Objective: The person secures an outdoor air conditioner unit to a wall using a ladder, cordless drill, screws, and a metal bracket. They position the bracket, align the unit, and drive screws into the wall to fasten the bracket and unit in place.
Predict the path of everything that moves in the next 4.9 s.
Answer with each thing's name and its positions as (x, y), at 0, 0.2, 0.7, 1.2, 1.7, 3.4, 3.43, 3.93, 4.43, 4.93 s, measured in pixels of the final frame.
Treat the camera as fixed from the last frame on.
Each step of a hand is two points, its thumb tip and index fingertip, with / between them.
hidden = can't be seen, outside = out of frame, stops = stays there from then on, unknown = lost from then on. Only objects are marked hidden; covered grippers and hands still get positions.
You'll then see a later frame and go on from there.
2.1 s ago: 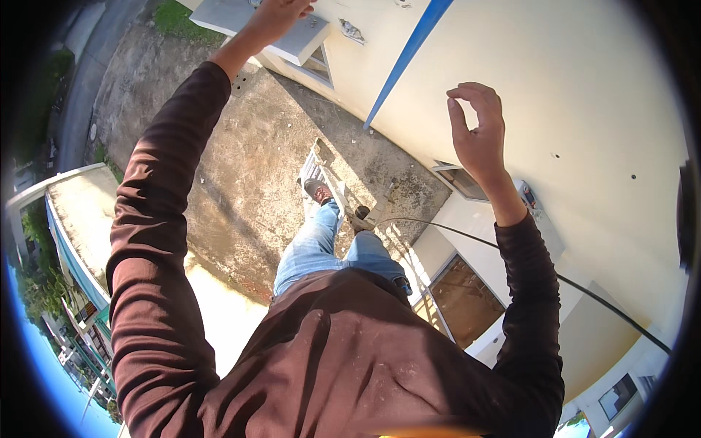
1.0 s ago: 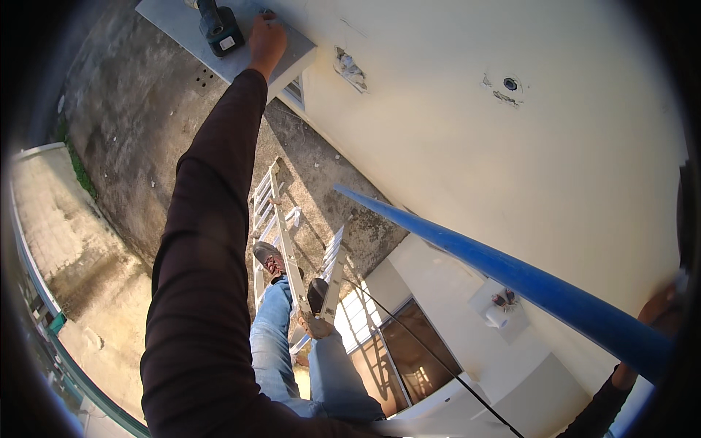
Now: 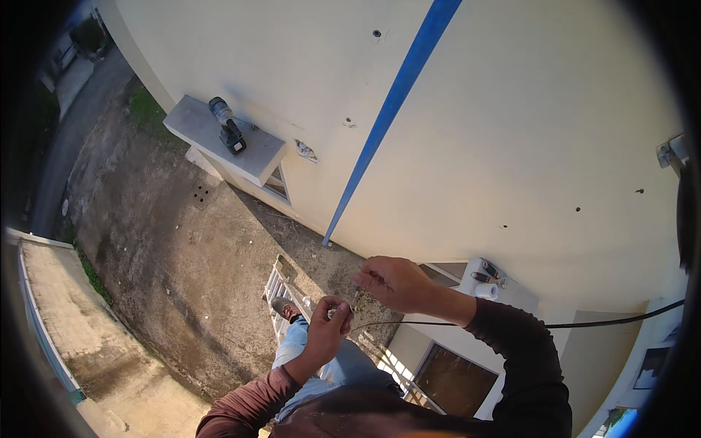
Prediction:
brass bolt with washer and nut: (357, 293) (362, 325) (397, 328) (383, 329) (396, 336) (370, 333) (365, 332) (378, 318) (392, 303) (390, 311)
brass bolt with washer and nut: (332, 314) (343, 331) (377, 343) hidden hidden hidden hidden hidden hidden hidden
left hand: (343, 304)/(345, 304) (359, 323)/(353, 323) (396, 337)/(389, 337) (386, 344)/(378, 341) (401, 350)/(391, 346) (373, 325)/(377, 325) (374, 324)/(377, 325) (384, 317)/(387, 321) (393, 304)/(392, 303) (392, 308)/(390, 307)
right hand: (360, 279)/(373, 282) (366, 312)/(365, 328) (414, 330)/(410, 339) (402, 339)/(391, 354) (422, 346)/(402, 362) (394, 353)/(396, 345) (391, 349)/(393, 343) (399, 347)/(407, 337) (411, 332)/(419, 324) (423, 321)/(424, 316)

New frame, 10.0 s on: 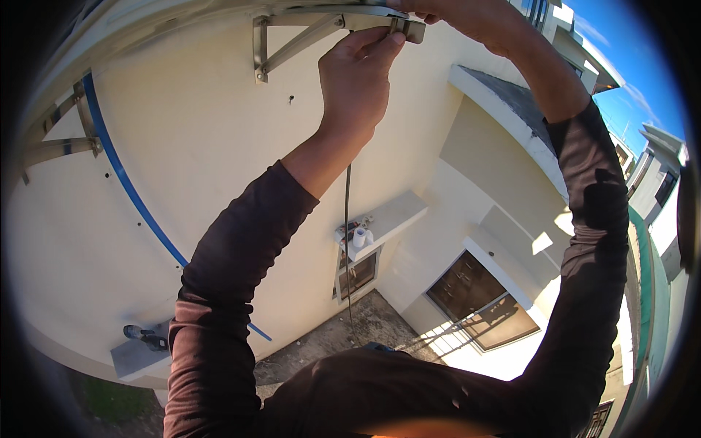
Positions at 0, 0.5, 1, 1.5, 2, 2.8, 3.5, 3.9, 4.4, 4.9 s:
brass bolt with washer and nut: hidden hidden hidden hidden hidden hidden hidden (351, 317) (354, 328) (365, 330)
left hand: (403, 36)/(396, 37) (403, 35)/(393, 34) (404, 34)/(395, 41) (406, 28)/(407, 41) (364, 8)/outside (362, 17)/(395, 7) (370, 56)/(383, 35) (330, 286)/(350, 289) (347, 329)/(349, 325) (357, 325)/(364, 328)
right hand: (402, 4)/(406, 7) (399, 1)/(400, 5) (403, 11)/(399, 14) (401, 10)/(398, 13) (440, 39)/(409, 7) (415, 61)/(404, 30) (428, 119)/(432, 106) (352, 325)/(346, 311) (355, 324)/(351, 322) (365, 325)/(372, 324)

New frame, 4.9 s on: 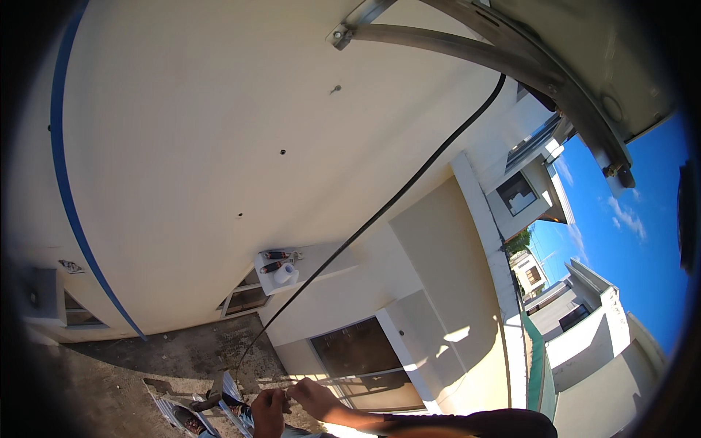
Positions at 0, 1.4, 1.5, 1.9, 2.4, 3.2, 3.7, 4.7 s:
brass bolt with washer and nut: (287, 397) (262, 387) (255, 392) (230, 407) (212, 409) (247, 361) (249, 361) (238, 374)
left hand: (280, 391)/(286, 394) (260, 386)/(253, 378) (256, 389)/(248, 381) (231, 409)/(222, 402) (213, 409)/(204, 404) (244, 357)/(235, 351) (254, 357)/(245, 349) (228, 374)/(228, 375)
right hand: (290, 394)/(294, 391) (268, 380)/(265, 388) (262, 384)/(260, 394) (233, 403)/(233, 411) (216, 404)/(219, 413) (257, 364)/(258, 361) (259, 358)/(255, 361) (256, 392)/(248, 383)

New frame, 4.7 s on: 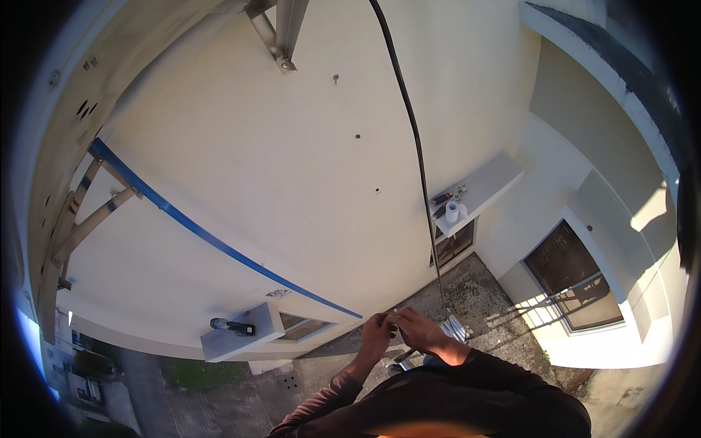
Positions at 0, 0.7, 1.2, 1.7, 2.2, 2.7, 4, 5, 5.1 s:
brass bolt with washer and nut: (393, 316) (238, 9) (250, 2) hidden hidden hidden hidden hidden hidden
left hand: (391, 319)/(394, 320) (227, 9)/(224, 4) outside (340, 144)/(358, 149) (285, 73)/(300, 75) (267, 21)/(264, 31) (265, 4)/(268, 9) (257, 23)/(253, 24) (256, 24)/(253, 25)
right hand: (402, 328)/(391, 321) (411, 328)/(411, 326) (419, 335)/(418, 333) (374, 167)/(370, 157) (332, 69)/(316, 46) (294, 16)/(280, 11) (269, 22)/(259, 20) (277, 26)/(265, 25) (277, 27)/(265, 26)

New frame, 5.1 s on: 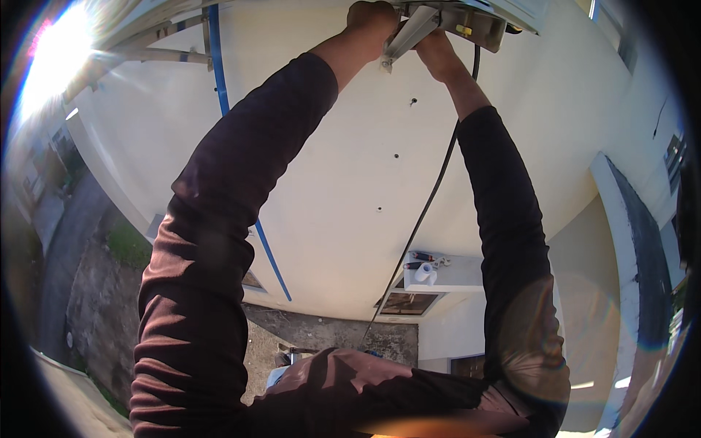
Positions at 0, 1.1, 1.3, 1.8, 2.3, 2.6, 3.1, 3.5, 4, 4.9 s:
left hand: (391, 16)/(388, 15) (394, 11)/(397, 8) (393, 12)/(392, 9) (395, 11)/(396, 11) (379, 1)/(398, 10) (401, 3)/(413, 14) (411, 5)/(418, 6) (335, 36)/(331, 35) (61, 87)/(58, 78) (136, 28)/(137, 24)
right hand: (402, 29)/(395, 22) (403, 22)/(396, 15) (402, 23)/(396, 16) (400, 25)/(395, 17) (406, 33)/(398, 26) (407, 28)/(399, 24) (405, 24)/(397, 22) (409, 26)/(400, 29) (413, 52)/(428, 23) (409, 68)/(436, 41)

